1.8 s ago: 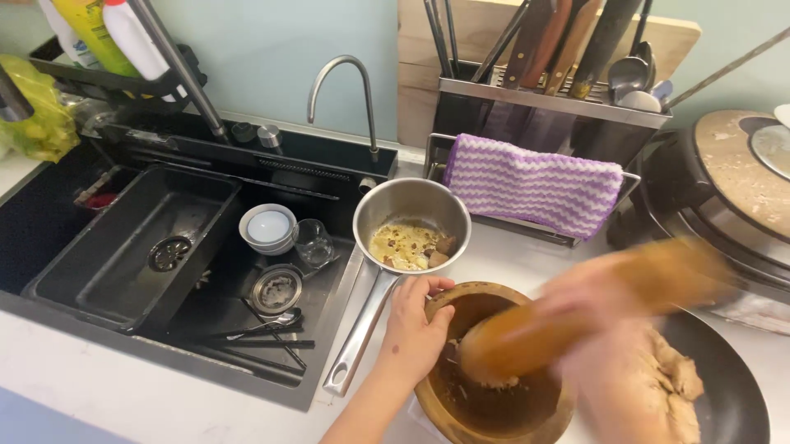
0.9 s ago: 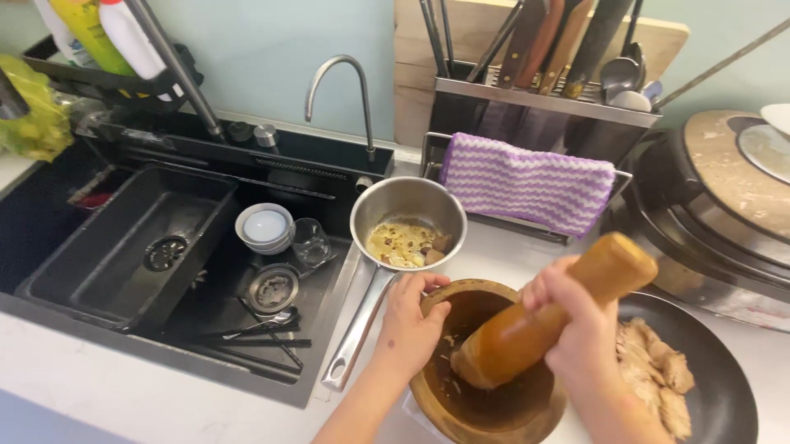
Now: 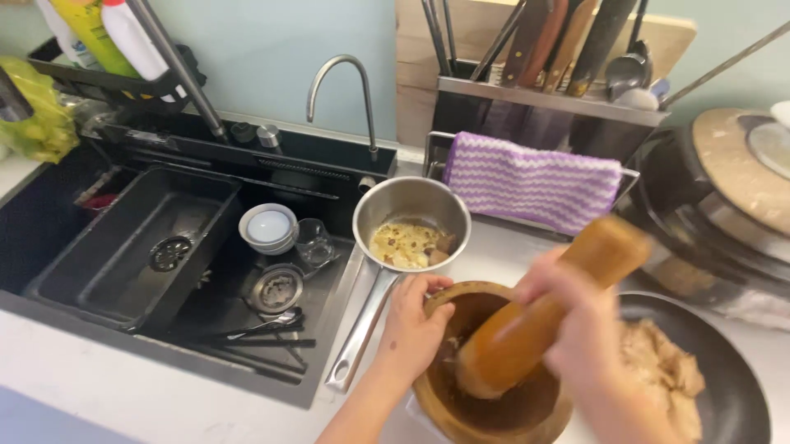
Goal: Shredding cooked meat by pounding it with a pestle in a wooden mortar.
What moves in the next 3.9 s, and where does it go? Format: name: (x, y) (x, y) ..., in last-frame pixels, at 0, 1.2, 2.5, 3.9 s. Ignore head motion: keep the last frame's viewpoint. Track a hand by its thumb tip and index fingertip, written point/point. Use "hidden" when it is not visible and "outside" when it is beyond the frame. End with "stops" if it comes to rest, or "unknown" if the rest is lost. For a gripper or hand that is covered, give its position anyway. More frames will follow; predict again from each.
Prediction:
wooden pestle: (552, 311) (558, 321) (545, 320) (616, 298)
right hand: (549, 268)/(550, 270) (606, 276)/(576, 288) (531, 288)/(544, 291) (620, 259)/(617, 270)

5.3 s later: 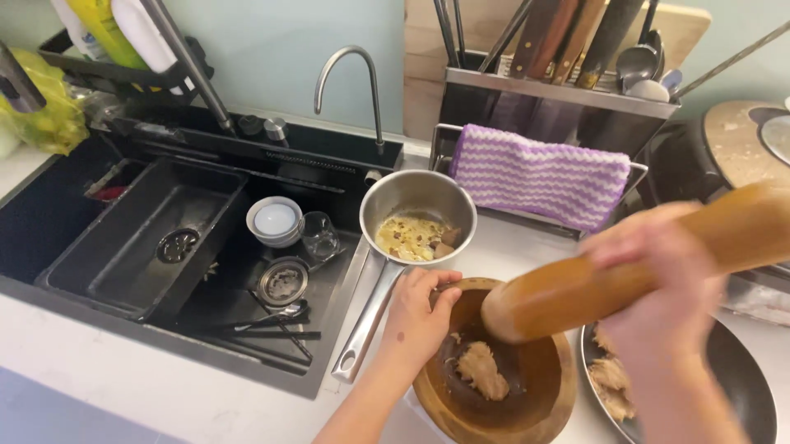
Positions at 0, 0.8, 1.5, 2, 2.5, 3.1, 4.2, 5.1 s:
wooden pestle: (642, 266) (654, 297) (595, 299) (680, 314) (682, 295) (578, 293) (664, 257) (667, 264)
wooden mortar: (495, 363) (493, 359) (494, 361) (489, 367) (489, 367) (490, 363) (511, 343) (516, 338)
flattened piece of cooked meat: (483, 370) (483, 370) (483, 370) (508, 379) (500, 346) stops
left hand: (455, 291)/(456, 279) (454, 291)/(453, 279) (459, 302)/(456, 289) (487, 385)/(474, 370) (456, 298)/(466, 280) (443, 300)/(450, 289) (457, 279)/(467, 271) (465, 277)/(473, 272)
right hand: (646, 229)/(646, 244) (715, 248)/(701, 272) (595, 264)/(603, 263) (729, 270)/(721, 305) (778, 241)/(759, 283) (557, 266)/(565, 271) (691, 216)/(687, 221) (752, 219)/(728, 249)

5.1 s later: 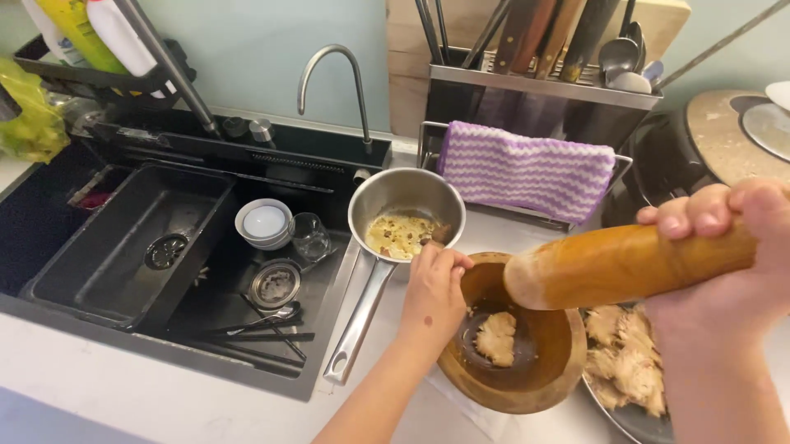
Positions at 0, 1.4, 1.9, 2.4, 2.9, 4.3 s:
wooden pestle: (654, 257) (639, 262) (577, 286) (587, 279) (668, 277) (699, 254)
left hand: (458, 273)/(465, 269) (457, 272)/(466, 271) (457, 273)/(464, 272) (456, 272)/(462, 269) (486, 322)/(488, 315) (469, 294)/(484, 273)
right hand: (736, 210)/(713, 240) (632, 235)/(628, 244) (566, 255)/(578, 252) (564, 252)/(576, 250) (665, 245)/(663, 255) (690, 223)/(677, 241)

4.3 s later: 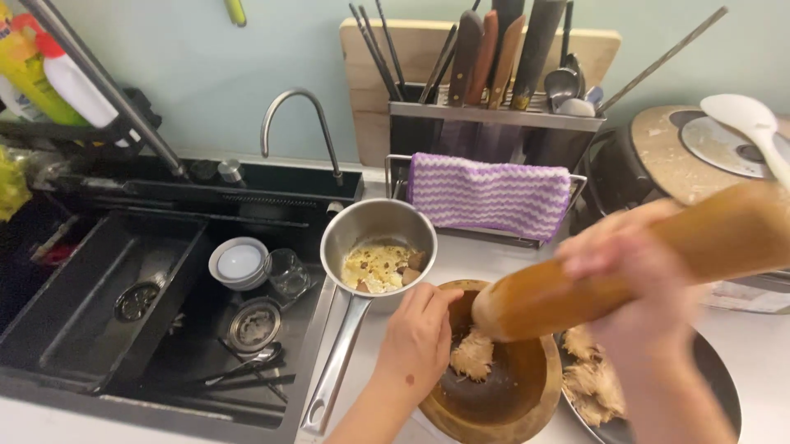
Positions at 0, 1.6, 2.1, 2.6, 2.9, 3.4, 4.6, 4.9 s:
wooden pestle: (636, 264) hidden hidden (667, 386) (637, 322) (559, 296) (592, 296) (579, 273)
wooden mortar: (486, 363) (540, 380) (540, 380) (540, 380) (540, 380) (474, 357) (470, 353) (468, 353)
cube of cooked meat: hidden hidden (459, 329) (447, 290) (499, 372) hidden (455, 360) (455, 360)
left hand: (443, 315)/(456, 293) (456, 295)/(455, 283) (448, 340)/(461, 309) (445, 319)/(436, 293) (487, 381)/(479, 359) (432, 309)/(445, 301) stops

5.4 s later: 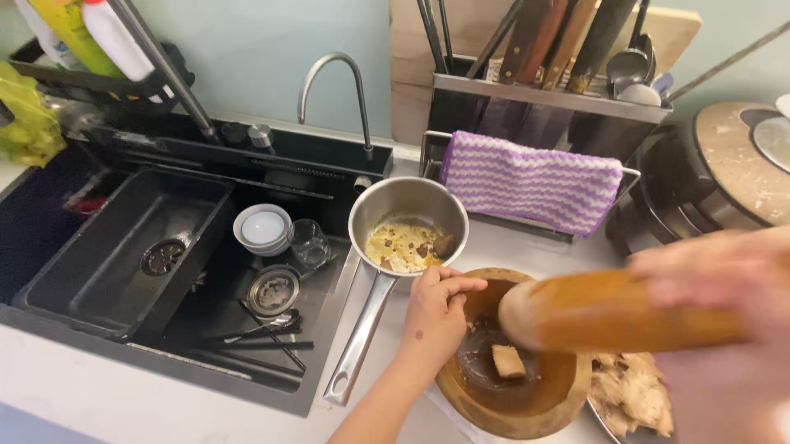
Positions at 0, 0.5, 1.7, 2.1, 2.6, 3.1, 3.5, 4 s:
wooden pestle: (654, 306) (674, 300) (654, 313) (652, 296) (654, 304) (663, 300) (677, 292) (646, 325)
right hand: (697, 284)/(674, 307) (737, 279)/(719, 317) (718, 276)/(699, 299) (650, 274)/(646, 288) (716, 280)/(704, 295) (670, 269)/(661, 289) (728, 254)/(715, 273) (651, 296)/(647, 302)

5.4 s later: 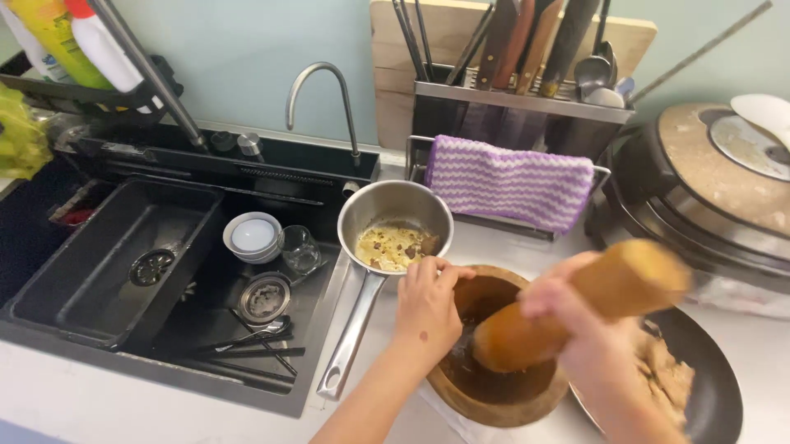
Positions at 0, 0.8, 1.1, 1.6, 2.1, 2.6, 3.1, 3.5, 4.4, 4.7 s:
wooden pestle: (578, 308) (551, 311) (646, 301) (546, 318) (554, 302) (596, 265) (620, 280) (619, 282) (638, 285) (579, 296)
right hand: (582, 278)/(593, 278) (582, 266)/(580, 266) (663, 261)/(648, 277) (565, 293)/(566, 295) (536, 282)/(547, 277) (589, 250)/(588, 254) (643, 260)/(637, 271) (631, 260)/(623, 273) (685, 252)/(669, 274) (571, 268)/(573, 270)

